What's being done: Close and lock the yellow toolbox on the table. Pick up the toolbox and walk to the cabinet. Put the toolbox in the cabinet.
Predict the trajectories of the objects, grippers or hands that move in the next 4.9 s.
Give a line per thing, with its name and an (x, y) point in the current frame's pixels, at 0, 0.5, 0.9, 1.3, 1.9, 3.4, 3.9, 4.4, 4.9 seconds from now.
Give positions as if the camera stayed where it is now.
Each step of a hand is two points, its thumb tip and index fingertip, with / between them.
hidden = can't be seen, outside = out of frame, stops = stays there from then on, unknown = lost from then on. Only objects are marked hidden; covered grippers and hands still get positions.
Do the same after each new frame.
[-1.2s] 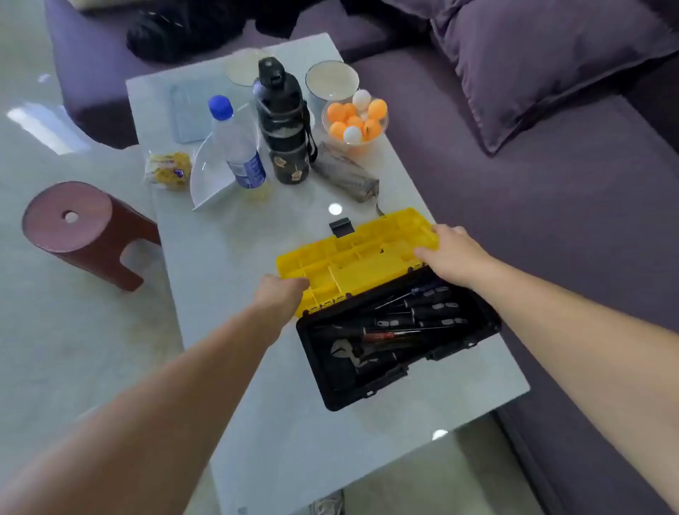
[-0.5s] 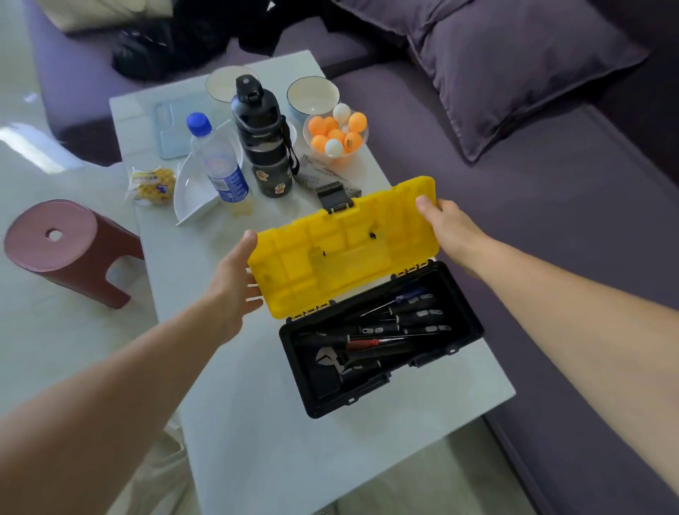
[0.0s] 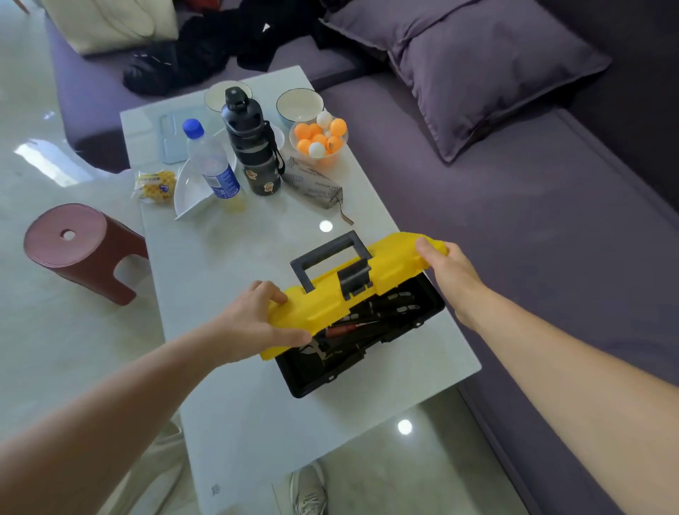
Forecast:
yellow and black toolbox: (355, 308) (366, 322) (362, 322) (355, 321) (364, 345) hidden hidden hidden hidden
left hand: (310, 335)/(289, 300) (335, 377)/(306, 303) (333, 378)/(314, 308) (351, 337)/(325, 291) (405, 324)/(392, 325) unknown
right hand: (421, 236)/(426, 242) (439, 313)/(444, 316) (370, 326)/(376, 344) (379, 326)/(390, 339) (392, 325)/(420, 292) unknown

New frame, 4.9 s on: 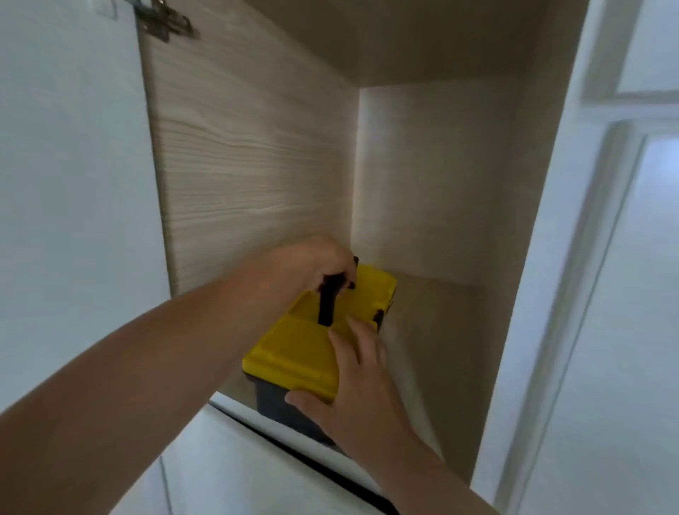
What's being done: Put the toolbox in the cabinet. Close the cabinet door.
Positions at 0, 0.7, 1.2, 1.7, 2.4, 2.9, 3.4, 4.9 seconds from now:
yellow and black toolbox: (321, 345) (339, 343) (356, 320) (371, 301) (335, 351) hidden hidden hidden
white cabinet door: (69, 202) (69, 202) (69, 202) (69, 202) (69, 202) outside hidden (319, 197)
left hand: (348, 282)/(348, 284) (323, 317)/(333, 311) (334, 348)/(342, 299) (325, 331)/(340, 281) outside unknown
right hand: (287, 391)/(328, 325) (312, 368)/(347, 313) (333, 334)/(356, 295) (354, 315)/(374, 281) outside outside unknown

